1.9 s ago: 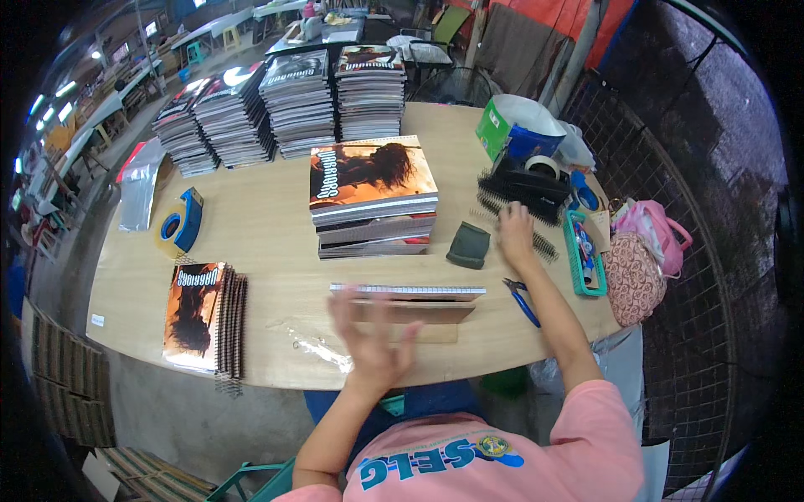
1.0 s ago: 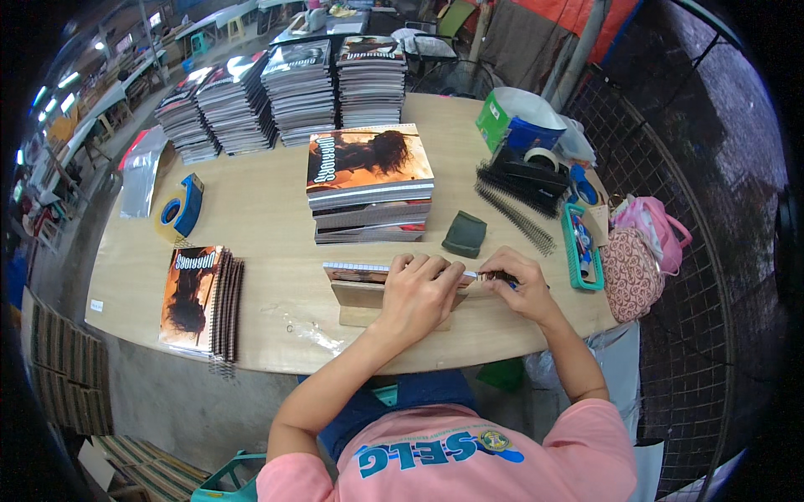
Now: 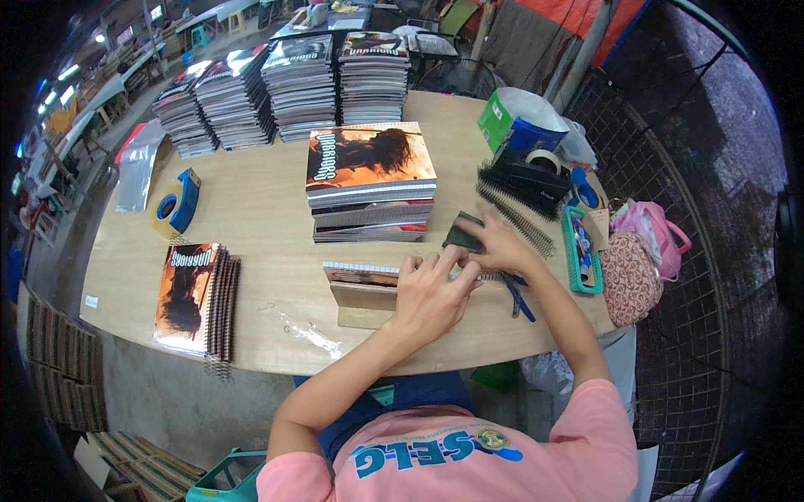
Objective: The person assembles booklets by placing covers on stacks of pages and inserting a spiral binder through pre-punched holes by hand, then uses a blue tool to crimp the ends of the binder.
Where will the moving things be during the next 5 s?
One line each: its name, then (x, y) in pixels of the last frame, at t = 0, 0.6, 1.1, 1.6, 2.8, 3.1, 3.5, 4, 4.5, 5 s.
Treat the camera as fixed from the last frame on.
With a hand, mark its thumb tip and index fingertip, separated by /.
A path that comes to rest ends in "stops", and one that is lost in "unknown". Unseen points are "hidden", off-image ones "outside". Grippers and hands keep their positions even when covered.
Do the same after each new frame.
orange Warriors booklet: (397, 276) (396, 279) (401, 278) (427, 274) (430, 277) (430, 274) stops
dark green rubber pad: (465, 232) (485, 236) (452, 262) (461, 237) (406, 250) (407, 253) (466, 232) stops
blue-handled pliers: (516, 292) (516, 292) (516, 292) (516, 292) (516, 292) (516, 292) (519, 288) (404, 200) (380, 268) (514, 288)
brown cardboard booklet stand: (387, 304) (387, 304) (390, 316) (415, 311) (389, 309) (361, 329) stops
black spiral binding coil: (505, 277) (493, 288) (455, 284) (480, 273) (460, 278) (453, 269) (451, 270) (454, 269) (452, 267) (447, 266)
left hand: (474, 288)/(472, 272) (443, 283)/(433, 263) (397, 278)/(367, 262) (423, 276)/(395, 259) (381, 268)/(350, 235) (380, 272)/(348, 236) (391, 266)/(356, 229) (389, 265)/(361, 229) (394, 265)/(360, 230) (381, 265)/(365, 247)
right hand: (463, 252)/(462, 231) (484, 254)/(465, 242) (463, 277)/(443, 260) (468, 248)/(464, 234) (417, 250)/(411, 251) (410, 256)/(426, 254) (514, 283)/(531, 256) (422, 242)/(401, 226) (415, 268)/(411, 246) (508, 289)/(515, 269)

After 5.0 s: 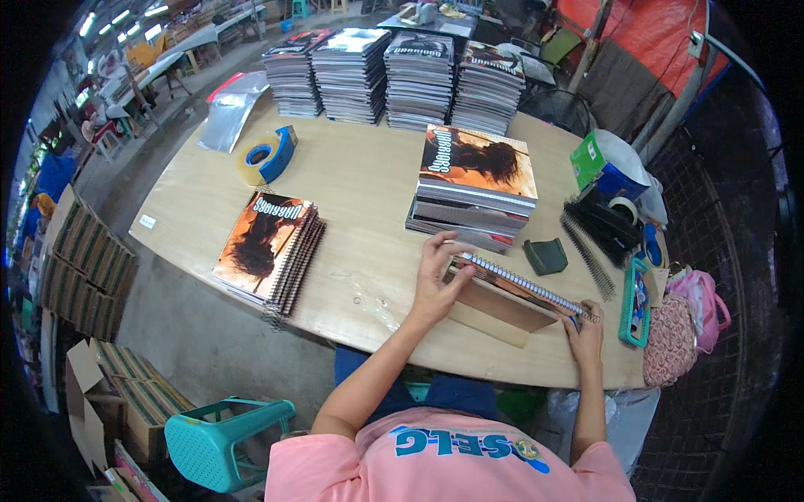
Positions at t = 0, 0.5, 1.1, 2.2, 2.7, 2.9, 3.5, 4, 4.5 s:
orange Warriors booklet: (513, 287) (272, 215) (260, 244) stops
orange Warriors booklet: (479, 161) (479, 161) (479, 161) (488, 198) (453, 238) (491, 275) (495, 278) (481, 277) (482, 273)
black spiral binding coil: (525, 284) (318, 187) (231, 223) stops
black spiral binding coil: hidden hidden hidden hidden hidden hidden (595, 254) (572, 297) (570, 293)
left hand: (471, 265)/(462, 245) (231, 133)/(233, 130) (212, 259)/(203, 263) (425, 200)/(419, 170) (403, 240)/(399, 212) (437, 286)/(428, 245) (477, 266)/(442, 223) (529, 297)/(540, 284) (530, 292)/(538, 281)
right hand: (567, 323)/(578, 305) (584, 312)/(593, 294) (572, 319)/(581, 302) (528, 227)/(541, 210) (492, 263)/(499, 251) (529, 297)/(534, 274) (595, 246)/(599, 243) (564, 298)/(559, 282) (554, 297)/(556, 286)

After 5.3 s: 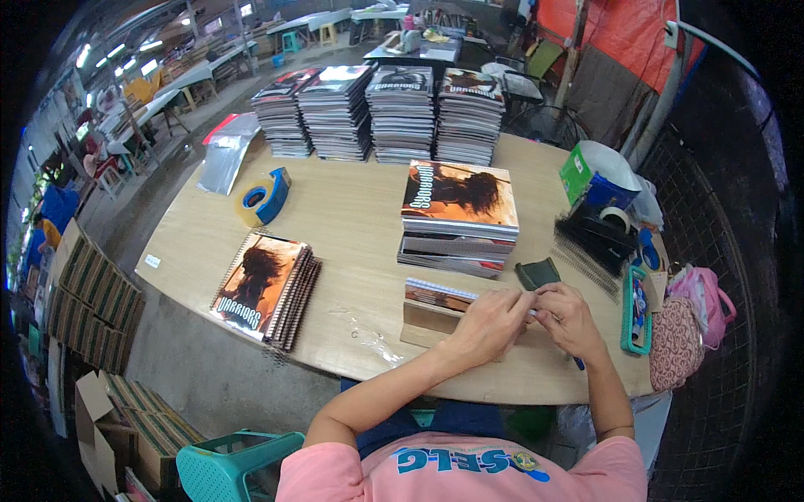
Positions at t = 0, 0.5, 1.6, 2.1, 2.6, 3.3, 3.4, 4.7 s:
orange Warriors booklet: (465, 301) (465, 305) (480, 314) (491, 314) (504, 323) (509, 327) (512, 329) (520, 329)
dark green rubber pad: (538, 274) (564, 278) (536, 305) (526, 288) (523, 297) (483, 293) (507, 290) (543, 278)
blue-handled pliers: (578, 359) (578, 359) (578, 359) (578, 359) (578, 359) (578, 359) (578, 359) (510, 264)
brown cardboard booklet stand: (450, 326) (495, 344) stops
black spiral binding coil: (548, 314) (555, 338) (533, 326) (527, 320) (530, 330) (520, 329) (521, 329) (542, 332)
left hand: (523, 319)/(528, 304) (538, 331)/(534, 316) (484, 317)/(457, 298) (476, 311)/(462, 297) (459, 304)/(447, 289) (455, 305)/(440, 276) (460, 308)/(446, 274) (476, 300)/(459, 264)
right hand: (533, 317)/(533, 299) (589, 271)/(551, 273) (530, 307)/(516, 304) (522, 311)/(516, 302) (510, 303)/(506, 295) (490, 290)/(497, 297) (501, 292)/(514, 294) (502, 296)/(496, 291)

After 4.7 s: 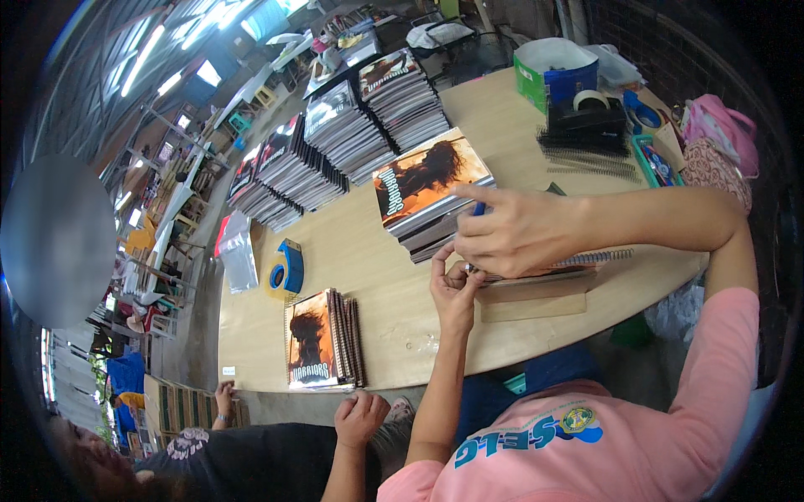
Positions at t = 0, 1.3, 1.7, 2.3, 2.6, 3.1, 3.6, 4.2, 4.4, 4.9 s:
orange Warriors booklet: (538, 271) (304, 300) (325, 329) (323, 331) (308, 341) (266, 335) (258, 337) (258, 337) hidden hidden
orange Warriors booklet: (431, 176) (431, 176) (431, 176) (431, 176) (431, 176) (431, 176) (430, 175) (442, 249) (434, 269) (435, 273)
blue-handled pliers: (476, 226) (619, 240) (619, 249) stops
brown cardboard booklet stand: (533, 299) (533, 299) (533, 299) (533, 299) (533, 299) (533, 299) (524, 295) (497, 304) stops
black spiral binding coil: (559, 264) (337, 282) (349, 318) (352, 317) (328, 335) (283, 333) hidden hidden hidden hidden
stack of spiral-bound booklets: (324, 341) (324, 341) (324, 341) (333, 339) (316, 344) (276, 338) (251, 325) stops
left hand: (484, 266)/(454, 241) (279, 228)/(275, 229) (300, 296)/(296, 303) (285, 330)/(287, 348) (287, 336)/(289, 350) (257, 327)/(251, 335) (385, 191)/(379, 200) (412, 279)/(402, 263) (408, 290)/(399, 275) (410, 294)/(400, 278)
right hand: (491, 256)/(484, 254) (620, 247)/(624, 226) (518, 328)/(514, 284) (328, 331)/(359, 305) (301, 349)/(343, 320) (277, 346)/(300, 322) (543, 297)/(537, 263) (490, 237)/(491, 203) (472, 257)/(468, 231) (474, 260)/(468, 234)

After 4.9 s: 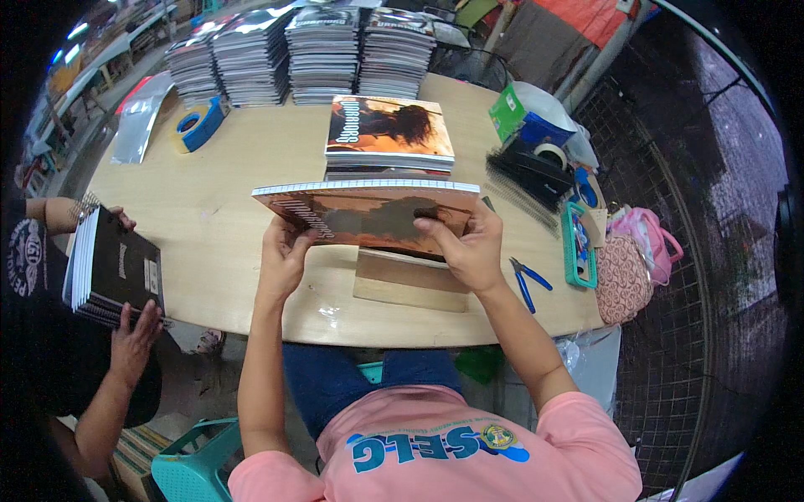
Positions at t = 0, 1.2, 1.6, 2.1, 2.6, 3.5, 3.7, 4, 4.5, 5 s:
orange Warriors booklet: (371, 216) (430, 254) (426, 251) (426, 251) (428, 252) (428, 252) (429, 252) (433, 255) (433, 252) (453, 255)
dark green rubber pad: (477, 213) (477, 213) (477, 213) (477, 213) (477, 213) (504, 236) (509, 230) (499, 250) (478, 223) (468, 237)
brown cardboard booklet stand: (412, 279) (412, 279) (412, 279) (412, 279) (412, 279) (412, 279) (412, 279) (412, 279) (429, 284) (443, 289)
black spiral binding coil: hidden (528, 195) (548, 238) (527, 259) (524, 259) (519, 258) (518, 261) (505, 267) (487, 257) (502, 268)
left hand: (315, 231)/(311, 209) (476, 269)/(492, 239) (484, 266)/(493, 252) (488, 265)/(489, 256) (489, 265)/(492, 255) (468, 265)/(464, 256) (470, 264)/(465, 256) (471, 264)/(467, 240) (421, 253)/(392, 234) (437, 253)/(409, 233)
right hand: (420, 221)/(426, 193) (522, 188)/(525, 184) (528, 225)/(519, 209) (510, 266)/(504, 255) (508, 270)/(502, 254) (531, 254)/(505, 242) (523, 264)/(499, 246) (529, 254)/(497, 239) (484, 246)/(468, 224) (483, 247)/(461, 231)

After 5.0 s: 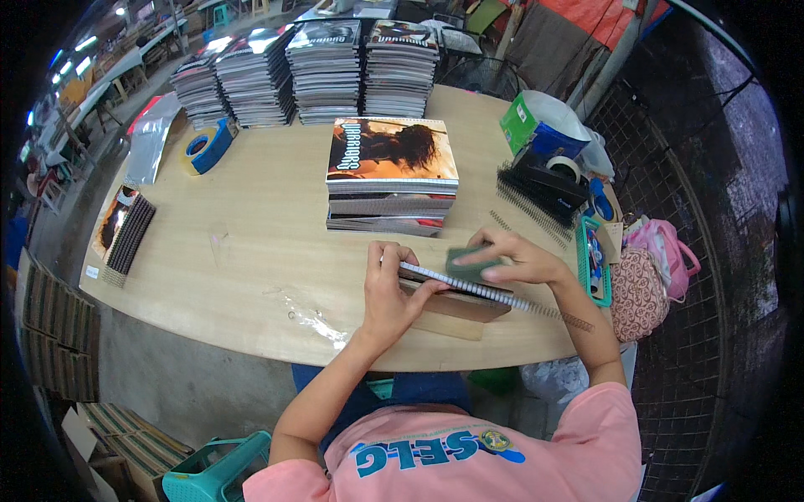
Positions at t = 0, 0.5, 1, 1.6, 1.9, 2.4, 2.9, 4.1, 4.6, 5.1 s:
dark green rubber pad: (472, 264) (450, 243) (455, 251) (482, 262) (482, 262) (482, 262) (482, 262) (482, 262) hidden hidden
brown cardboard booklet stand: (448, 315) (434, 306) (434, 306) (434, 306) (434, 306) (434, 306) (434, 306) (434, 306) hidden hidden
black spiral binding coil: (505, 299) (477, 283) (469, 281) (482, 286) (482, 286) hidden hidden hidden hidden hidden
clear plastic lidded box: (597, 156) (597, 156) (597, 156) (597, 156) (592, 150) (588, 156) (589, 161) (587, 160) (597, 159) (567, 145)
left hand: (439, 281)/(410, 263) (412, 272)/(388, 251) (398, 271)/(372, 237) (369, 274)/(338, 222) (230, 227)/(196, 203) (219, 176)/(190, 147) (232, 167)/(204, 146) (254, 128)/(229, 95) (615, 185)/(607, 178) (596, 163)/(589, 162)
right hand: (487, 274)/(466, 257) (462, 260)/(442, 246) (456, 270)/(453, 251) (597, 189)/(599, 186) (590, 173)/(592, 168) (580, 171)/(585, 167) (596, 177)/(605, 180) (597, 176)/(603, 187) (620, 191)/(601, 192) (606, 179)/(586, 179)

